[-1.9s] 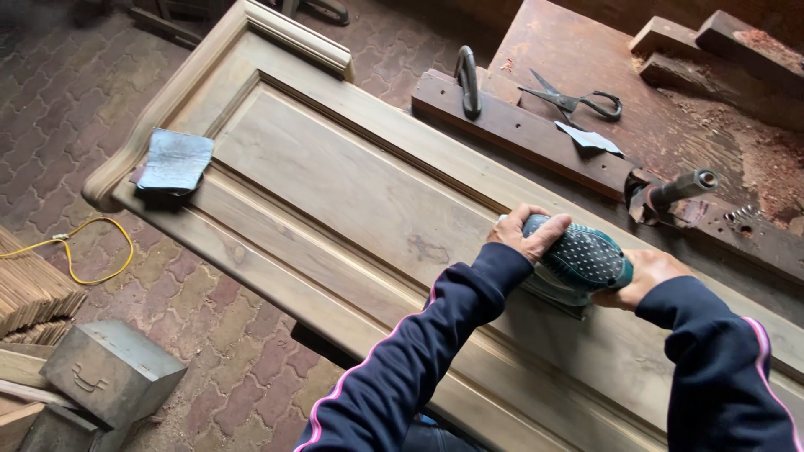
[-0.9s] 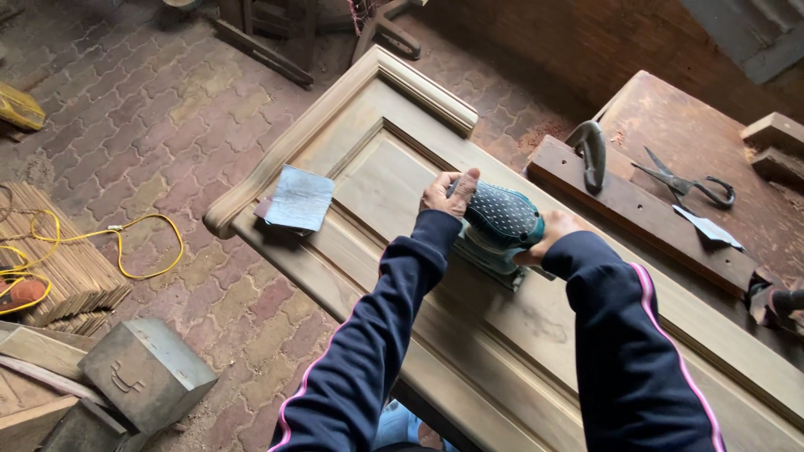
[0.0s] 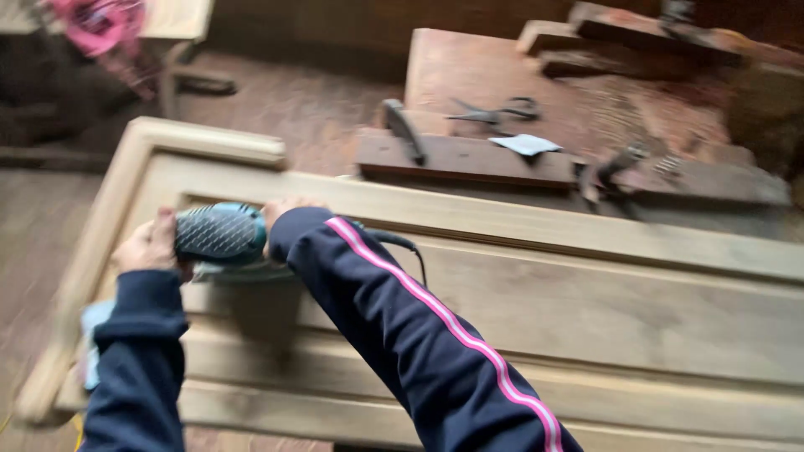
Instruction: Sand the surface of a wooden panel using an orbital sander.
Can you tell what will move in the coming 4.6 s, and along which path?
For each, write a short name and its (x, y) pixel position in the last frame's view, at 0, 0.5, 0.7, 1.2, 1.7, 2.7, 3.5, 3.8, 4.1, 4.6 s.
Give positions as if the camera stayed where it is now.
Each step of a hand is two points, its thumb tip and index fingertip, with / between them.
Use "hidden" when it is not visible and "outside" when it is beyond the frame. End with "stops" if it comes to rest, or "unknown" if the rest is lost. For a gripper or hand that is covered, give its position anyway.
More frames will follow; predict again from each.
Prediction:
teal orbital sander: (222, 239) (635, 221) (770, 231) (795, 240) (740, 227) (619, 200) (522, 186) (473, 172) (432, 173) (354, 175)
left hand: (178, 206)/(189, 219) (619, 180)/(587, 195) (770, 191)/(716, 205) outside/(757, 219) (752, 190)/(694, 206) (617, 162)/(572, 173) (508, 143)/(482, 162) (449, 130)/(433, 150) (401, 129)/(392, 152) (313, 130)/(315, 151)
right hand: (282, 256)/(285, 231) (679, 259)/(655, 226) outside/(786, 233) outside (768, 254)/(752, 230) (644, 226)/(628, 200) (554, 208)/(544, 184) (506, 201)/(500, 179) (466, 199)/(459, 177) (392, 195)/(389, 172)

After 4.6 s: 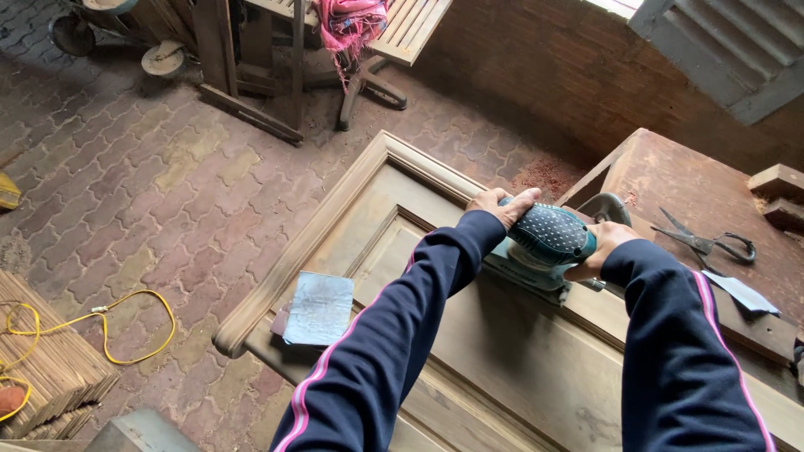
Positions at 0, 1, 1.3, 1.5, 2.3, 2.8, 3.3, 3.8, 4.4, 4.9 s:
teal orbital sander: (543, 244) (430, 190) (445, 199) (540, 248) outside outside outside (799, 387) (662, 307) (578, 261)
left hand: (537, 194)/(513, 206) (415, 140)/(410, 161) (434, 148)/(425, 167) (523, 203)/(513, 203) outside outside outside outside/(756, 335) (661, 259)/(624, 265) (556, 207)/(539, 218)
right hand: (572, 277)/(572, 253) (455, 221)/(458, 197) (476, 235)/(482, 210) (555, 285)/(558, 254) outside outside outside outside (694, 349)/(686, 315) (622, 304)/(612, 273)

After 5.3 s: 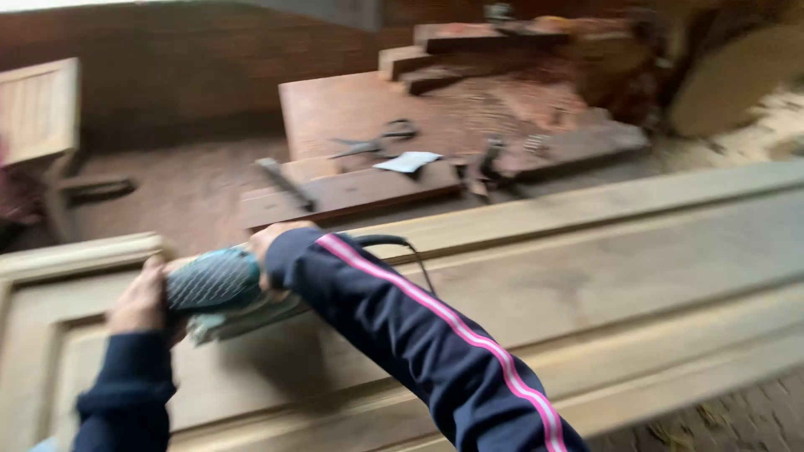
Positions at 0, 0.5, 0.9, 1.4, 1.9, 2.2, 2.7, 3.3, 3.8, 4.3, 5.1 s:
teal orbital sander: (220, 289) (514, 265) (699, 258) outside outside outside outside outside outside (803, 160) (776, 165)
left hand: (159, 261)/(185, 267) (471, 235)/(469, 245) (682, 219)/(656, 226) outside/(789, 185) outside/(788, 148) outside/(802, 154) outside outside outside/(798, 145) outside/(781, 148) (777, 140)/(738, 149)
right hand: (286, 292)/(279, 269) (568, 283)/(543, 255) (753, 291)/(728, 251) outside outside outside outside outside outside outside/(801, 160) (803, 182)/(779, 167)

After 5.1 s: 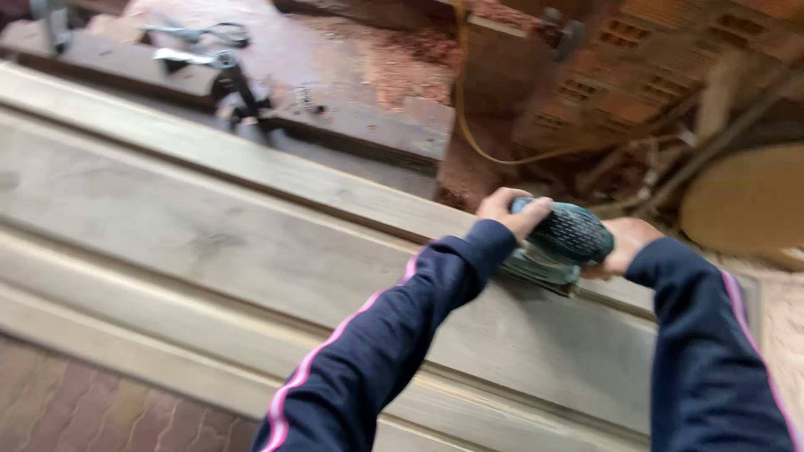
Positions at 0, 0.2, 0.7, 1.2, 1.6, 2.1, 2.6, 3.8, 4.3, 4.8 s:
teal orbital sander: (560, 241) (551, 235) (512, 220) (468, 207) (445, 191) (396, 163) (352, 152) (220, 116) (146, 100) (75, 88)
left hand: (548, 202)/(531, 202) (535, 197)/(514, 192) (493, 184)/(477, 180) (447, 169)/(436, 165) (421, 157)/(403, 152) (369, 138)/(360, 129) (324, 130)/(315, 119) (181, 92)/(188, 86) (105, 76)/(115, 71) (39, 69)/(52, 61)
right hand: (583, 278)/(581, 251) (572, 271)/(573, 244) (536, 256)/(537, 228) (499, 241)/(495, 213) (473, 227)/(470, 200) (425, 196)/(427, 173) (378, 183)/(385, 163) (243, 144)/(256, 126) (170, 128)/(184, 111) (111, 115)/(128, 102)

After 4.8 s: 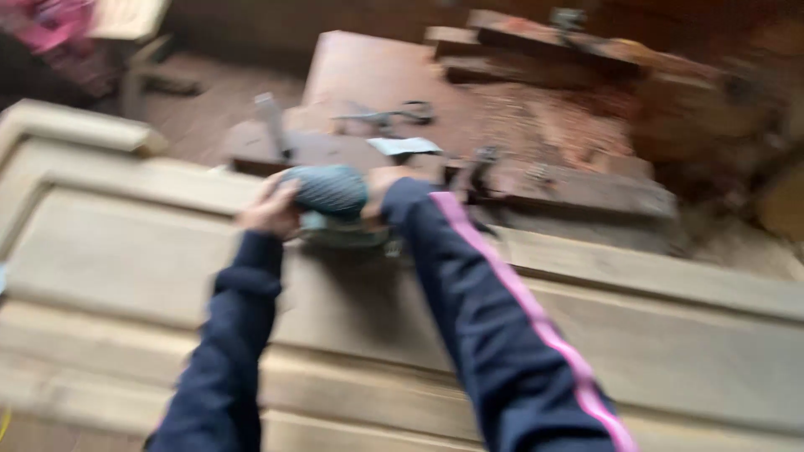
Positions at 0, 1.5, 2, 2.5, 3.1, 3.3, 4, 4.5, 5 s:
teal orbital sander: (329, 201) outside outside outside (792, 271) (765, 263) (684, 240) (634, 220) (579, 218)
left hand: (290, 185)/(294, 173) outside outside outside (791, 268)/(737, 229) (762, 261)/(709, 222) (674, 246)/(623, 217) (603, 251)/(583, 193) (541, 248)/(534, 190)
right hand: (381, 227)/(382, 207) outside outside outside outside (803, 296)/(785, 266) (721, 270)/(705, 243) (664, 246)/(651, 222) (613, 243)/(602, 218)

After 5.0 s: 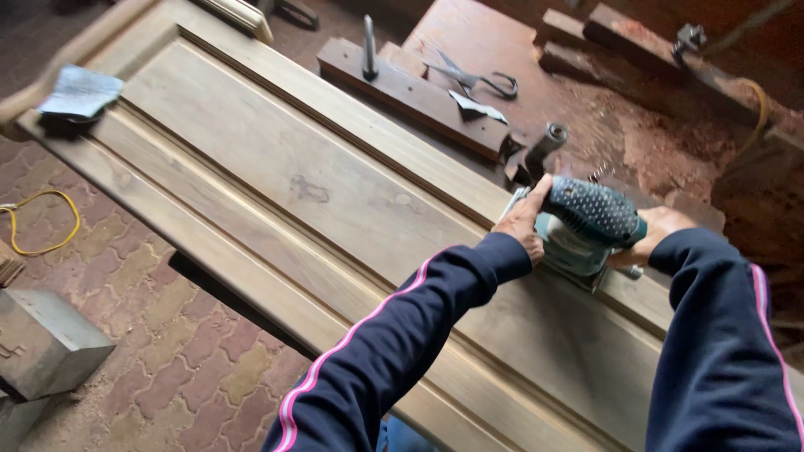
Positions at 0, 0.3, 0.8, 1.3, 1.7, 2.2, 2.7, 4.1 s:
teal orbital sander: (587, 221) (549, 193) (475, 156) (393, 117) (331, 89) (264, 55) (236, 54) outside
left hand: (537, 234)/(550, 173) (520, 180)/(508, 147) (448, 126)/(445, 117) (365, 88)/(369, 88) (305, 66)/(313, 67) (233, 33)/(245, 36) (198, 33)/(217, 48) outside
right hand: (613, 261)/(614, 236) (578, 232)/(576, 209) (497, 189)/(503, 170) (414, 149)/(426, 133) (345, 116)/(356, 97) (281, 83)/(290, 65) (270, 76)/(283, 65) outside

